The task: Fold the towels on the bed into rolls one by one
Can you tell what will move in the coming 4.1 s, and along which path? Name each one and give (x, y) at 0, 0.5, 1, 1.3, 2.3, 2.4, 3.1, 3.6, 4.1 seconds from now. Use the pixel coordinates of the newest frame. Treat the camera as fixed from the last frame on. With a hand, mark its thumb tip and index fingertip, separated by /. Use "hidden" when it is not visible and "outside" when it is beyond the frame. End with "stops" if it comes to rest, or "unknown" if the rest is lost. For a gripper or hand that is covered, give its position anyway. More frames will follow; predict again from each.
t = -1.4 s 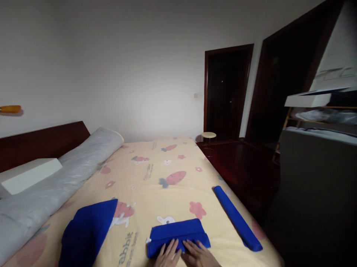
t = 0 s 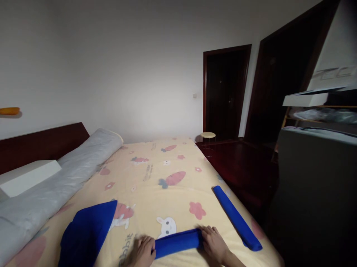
left hand: (152, 252)/(156, 250) outside/(178, 248) (156, 255)/(160, 257) (161, 254)/(167, 235) (170, 250)/(174, 228) (168, 250)/(172, 228) (155, 249)/(156, 231) (154, 250)/(153, 232) (152, 252)/(154, 233)
right hand: (206, 244)/(201, 237) (202, 266)/(188, 246) unknown

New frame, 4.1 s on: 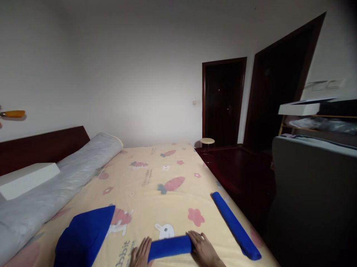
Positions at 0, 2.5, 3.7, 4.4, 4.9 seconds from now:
blue towel: (171, 247) (175, 248) (213, 216) (219, 222) (219, 221)
left hand: (149, 261)/(151, 240) outside outside outside (106, 260)/(109, 257)
right hand: (197, 252)/(186, 233) (192, 228)/(186, 213) (234, 232)/(221, 224) (236, 252)/(231, 242) (245, 241)/(245, 248)

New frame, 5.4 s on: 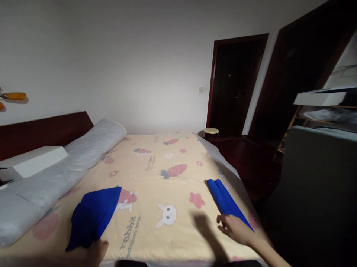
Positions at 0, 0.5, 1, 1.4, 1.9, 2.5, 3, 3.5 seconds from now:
blue towel: (97, 213) (101, 210) (181, 228) (182, 229) (183, 229) (183, 230) (187, 240) (191, 247)
right hand: (220, 224)/(218, 227) (211, 236)/(207, 237) (197, 243)/(192, 232) (194, 246)/(194, 242) (196, 252)/(189, 236) (192, 261)/(197, 255) (194, 247)/(205, 247) (204, 241)/(207, 236)

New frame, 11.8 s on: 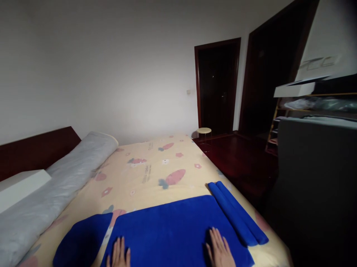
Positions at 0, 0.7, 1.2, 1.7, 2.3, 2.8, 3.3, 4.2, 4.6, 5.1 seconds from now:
left hand: (128, 250)/(126, 234) (155, 247)/(151, 235) unknown
right hand: (205, 245)/(207, 230) (210, 246)/(211, 230) (182, 253)/(181, 237) (173, 236)/(172, 222) (203, 206)/(205, 197) (188, 210)/(189, 200) (187, 213)/(187, 203) (198, 206)/(201, 197) (170, 218)/(168, 209) unknown

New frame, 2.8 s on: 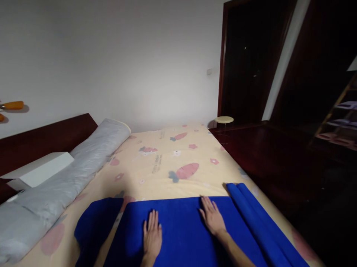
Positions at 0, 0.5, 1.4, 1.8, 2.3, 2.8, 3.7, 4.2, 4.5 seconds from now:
blue towel: (181, 234) (182, 229) (176, 228) (179, 228) (180, 228) (180, 228) (180, 227) (179, 226) (178, 225)
left hand: (157, 227)/(157, 213) (164, 212)/(162, 203) (136, 209)/(131, 202) (179, 215)/(180, 203) (177, 214)/(177, 201) (176, 213)/(177, 201) (166, 211)/(166, 201) (145, 211)/(142, 203) (132, 214)/(130, 205)
right hand: (200, 210)/(201, 199) (198, 212)/(199, 201) (212, 207)/(216, 197) (179, 214)/(177, 204) unknown

